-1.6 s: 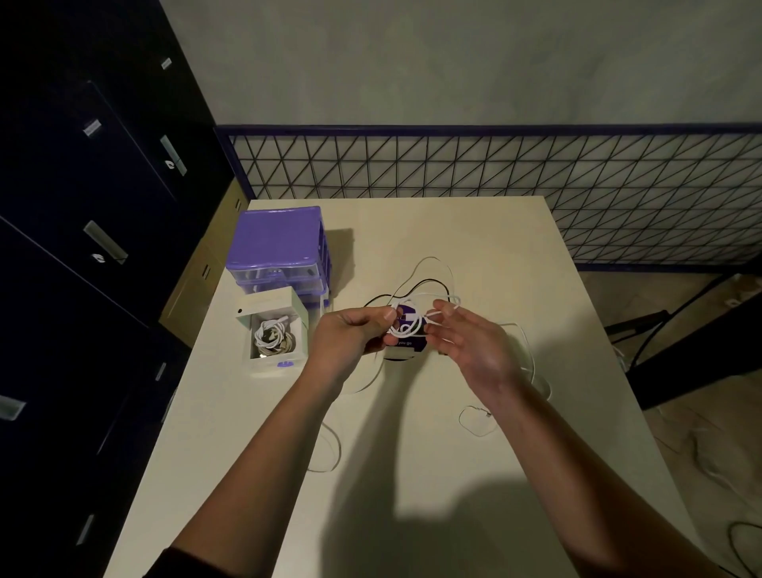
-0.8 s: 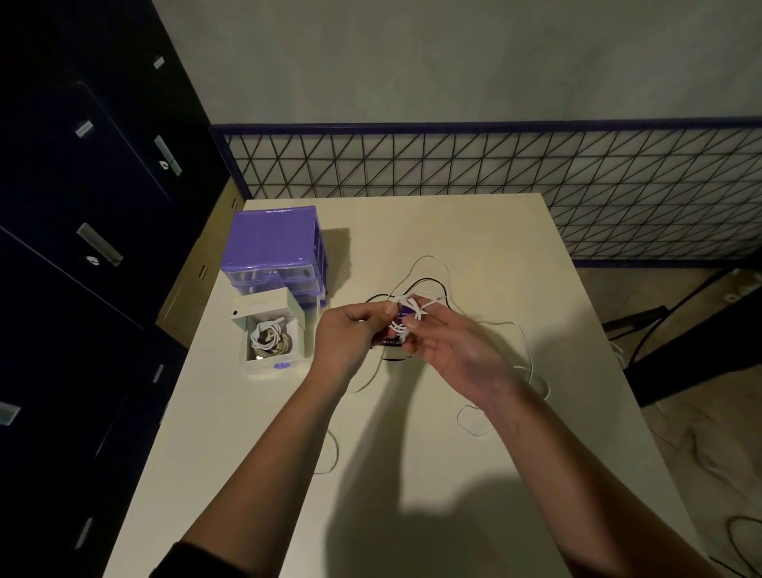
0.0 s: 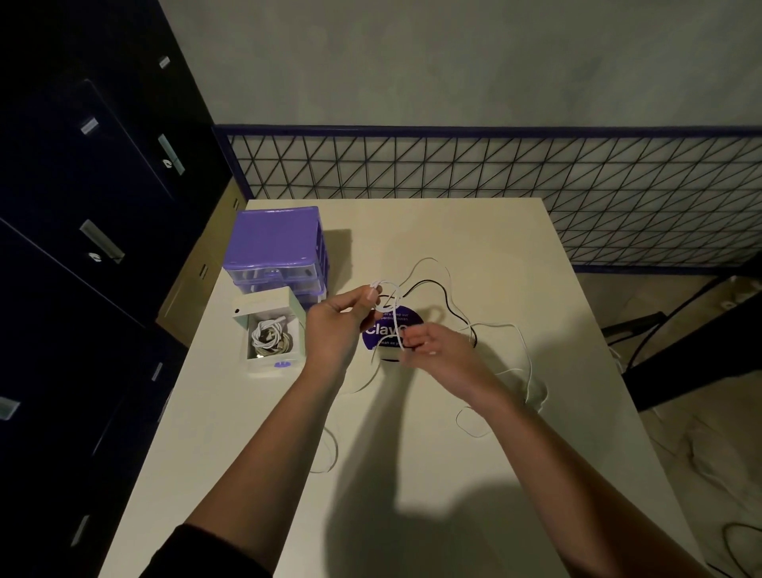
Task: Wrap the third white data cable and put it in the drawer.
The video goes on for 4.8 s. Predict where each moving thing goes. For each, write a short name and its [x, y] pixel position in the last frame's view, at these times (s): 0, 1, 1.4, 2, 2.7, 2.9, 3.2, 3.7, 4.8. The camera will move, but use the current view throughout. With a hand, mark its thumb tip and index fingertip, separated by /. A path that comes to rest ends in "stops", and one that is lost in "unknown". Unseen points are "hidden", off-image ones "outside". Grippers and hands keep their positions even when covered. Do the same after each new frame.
white data cable: [392, 305] [404, 321] [396, 322] [405, 322] [412, 319] [401, 317] [394, 319] [404, 310] [412, 314]
left hand: [371, 293]/[372, 290] [399, 304]/[403, 302] [380, 306]/[383, 307] [391, 309]/[396, 305] [394, 305]/[402, 309] [383, 301]/[391, 303] [379, 306]/[386, 313] [387, 294]/[398, 297] [399, 315]/[417, 306]
right hand: [400, 354]/[401, 338] [420, 310]/[409, 309] [428, 327]/[421, 328] [422, 318]/[412, 309] [403, 341]/[395, 322] [406, 355]/[412, 324] [417, 371]/[413, 360] [398, 340]/[401, 338] [425, 307]/[418, 303]

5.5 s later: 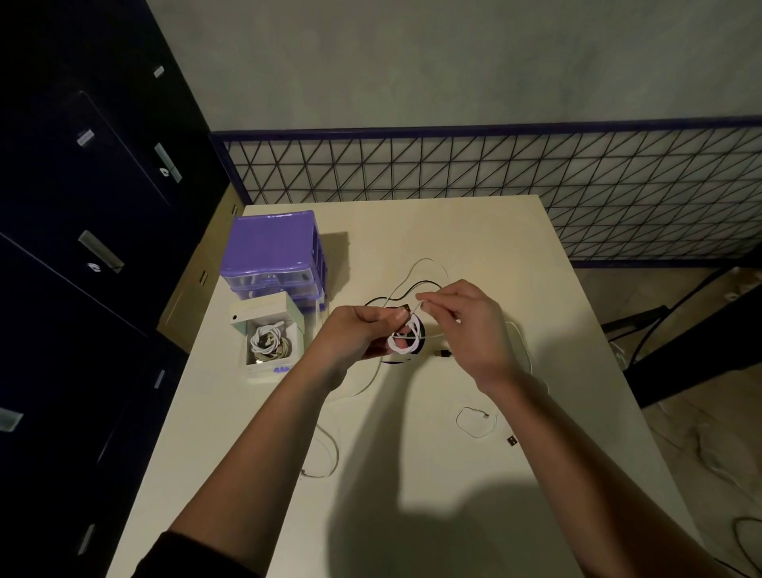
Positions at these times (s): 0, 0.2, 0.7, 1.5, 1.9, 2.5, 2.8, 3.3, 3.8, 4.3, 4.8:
white data cable: [407, 333] [409, 334] [407, 332] [406, 320] [404, 316] [404, 320] [400, 320] [402, 322] [403, 320] [402, 318] [394, 314]
left hand: [408, 313]/[415, 317] [411, 320]/[417, 322] [405, 316]/[409, 317] [398, 306]/[403, 307] [394, 301]/[399, 300] [387, 303]/[397, 305] [397, 300]/[403, 312] [391, 306]/[401, 307] [392, 313]/[399, 307] [389, 307]/[397, 302] [379, 303]/[388, 301]
right hand: [430, 303]/[418, 293] [431, 315]/[418, 305] [428, 311]/[418, 304] [419, 308]/[407, 309] [400, 344]/[403, 314] [419, 341]/[412, 327] [422, 330]/[417, 320] [425, 324]/[420, 316] [417, 316]/[409, 306] [406, 323]/[402, 305] [408, 322]/[403, 314]

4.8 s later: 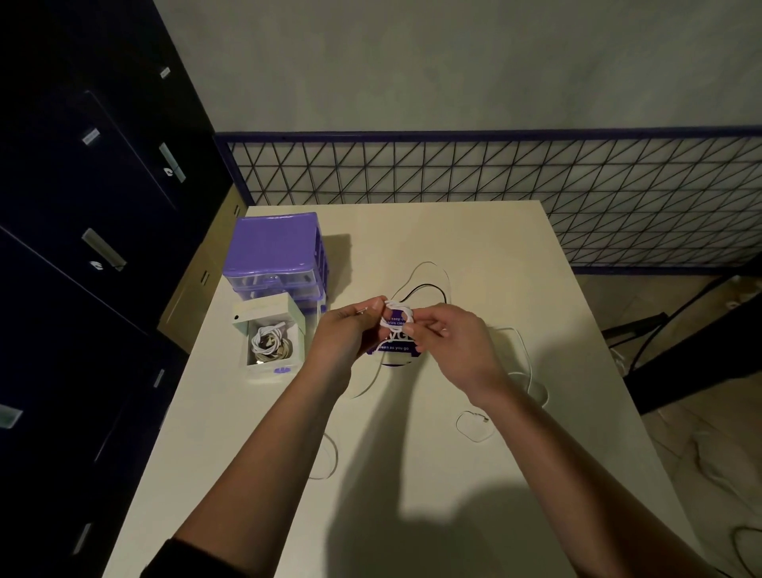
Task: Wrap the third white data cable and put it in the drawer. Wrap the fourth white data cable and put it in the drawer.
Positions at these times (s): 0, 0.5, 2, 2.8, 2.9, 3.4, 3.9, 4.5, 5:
white data cable: [396, 317] [395, 318] [272, 336] [261, 340] [261, 341] [267, 340] stops
white data cable: [477, 427] [477, 427] [477, 427] [477, 427] [477, 427] [477, 427] [477, 427] [477, 427] [480, 410]
left hand: [382, 306]/[391, 304] [382, 305]/[396, 308] [246, 352]/[246, 349] [250, 357]/[243, 345] [250, 357]/[243, 344] [249, 357]/[242, 344] [308, 363]/[312, 362] [411, 440]/[415, 439] [432, 449]/[431, 455]
right hand: [410, 325]/[405, 317] [408, 330]/[403, 327] [277, 328]/[283, 339] [260, 329]/[260, 339] [262, 323]/[263, 337] [274, 330]/[274, 346] [360, 364]/[364, 386] [481, 440]/[474, 421] [481, 422]/[476, 423]

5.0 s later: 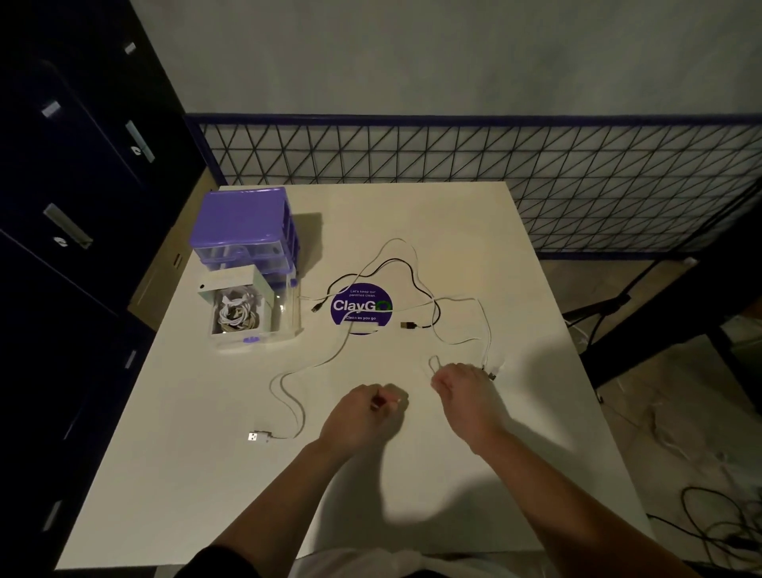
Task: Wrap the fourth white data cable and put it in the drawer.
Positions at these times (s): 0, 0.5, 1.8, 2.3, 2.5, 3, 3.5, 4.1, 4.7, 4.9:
white data cable: [438, 367] [412, 341] [375, 309] [393, 310] [386, 311] [387, 316] [384, 316] [386, 313] [382, 306] [368, 297]
left hand: [393, 404]/[393, 410] [400, 361]/[405, 365] [362, 295]/[369, 276] [379, 309]/[387, 328] [374, 300]/[380, 325] [365, 302]/[386, 312] [384, 314]/[390, 311] [379, 308]/[387, 308] [363, 291]/[370, 288] [351, 283]/[357, 278]
right hand: [438, 378]/[435, 380] [432, 314]/[435, 308] [385, 317]/[399, 337] [393, 308]/[393, 314] [390, 301]/[383, 303] [400, 298]/[390, 304] [391, 304]/[382, 305] [398, 297]/[386, 297] [393, 299]/[377, 287] [392, 312]/[386, 319]

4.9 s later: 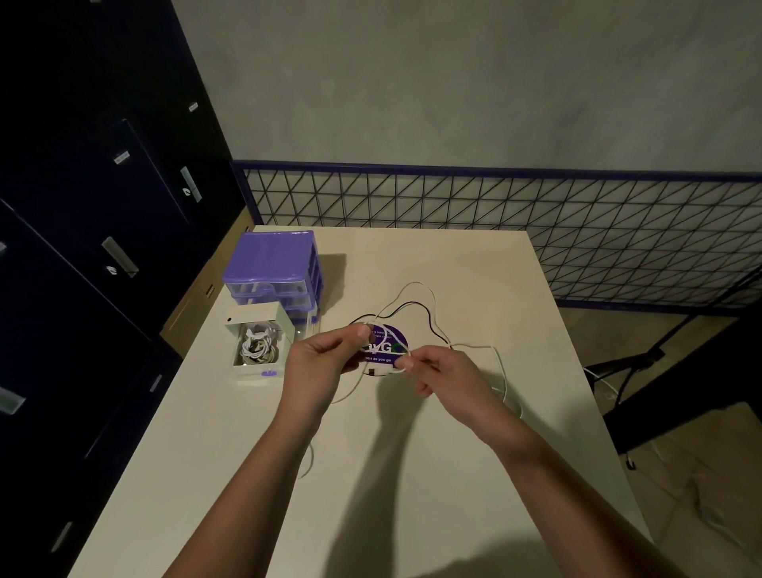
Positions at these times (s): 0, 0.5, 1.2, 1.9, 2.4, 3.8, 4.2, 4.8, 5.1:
white data cable: [381, 342] [395, 345] [395, 339] [374, 328] [360, 319] [386, 346] [390, 344] [395, 341] [388, 331]
left hand: [365, 329]/[371, 325] [380, 337]/[387, 335] [384, 327]/[394, 327] [362, 309]/[362, 304] [348, 298]/[356, 308] [372, 341]/[378, 346] [374, 338]/[382, 342] [380, 333]/[389, 337] [370, 320]/[378, 323]
right hand: [403, 359]/[397, 365] [425, 330]/[409, 328] [396, 337]/[392, 324] [387, 387]/[377, 375] [391, 348]/[369, 360] [406, 334]/[400, 324] [400, 337]/[389, 331] [386, 358]/[401, 326] [380, 352]/[384, 349]

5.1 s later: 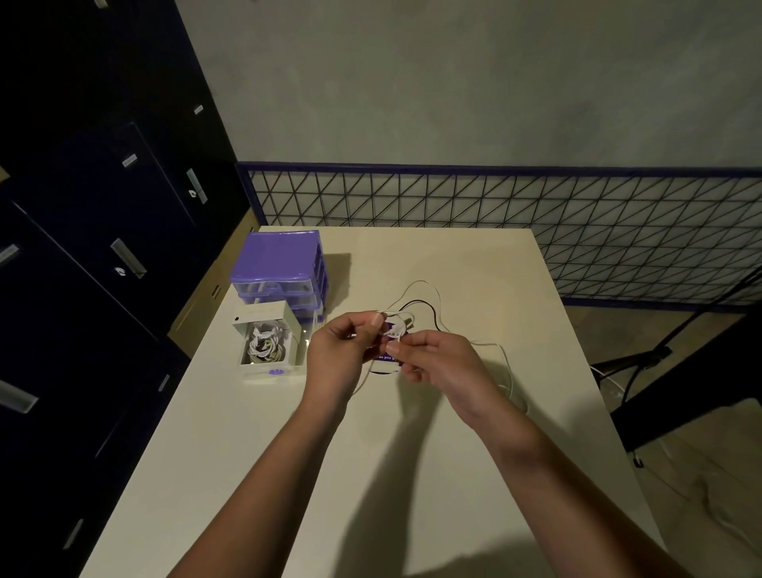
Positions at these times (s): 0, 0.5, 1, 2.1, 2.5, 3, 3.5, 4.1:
white data cable: [395, 328] [390, 324] [392, 336] [393, 346] [393, 346] [368, 352] [315, 347] [266, 348]
left hand: [378, 317]/[386, 319] [365, 316]/[372, 305] [389, 320]/[386, 339] [385, 326]/[397, 331] [388, 323]/[396, 330] [356, 336]/[366, 338] [311, 333]/[317, 338] [259, 335]/[266, 342]
right hand: [388, 348]/[392, 346] [401, 349]/[396, 321] [404, 333]/[391, 327] [402, 331]/[397, 329] [388, 345]/[389, 340] [366, 348]/[364, 338] [316, 342]/[317, 350] [274, 342]/[274, 346]

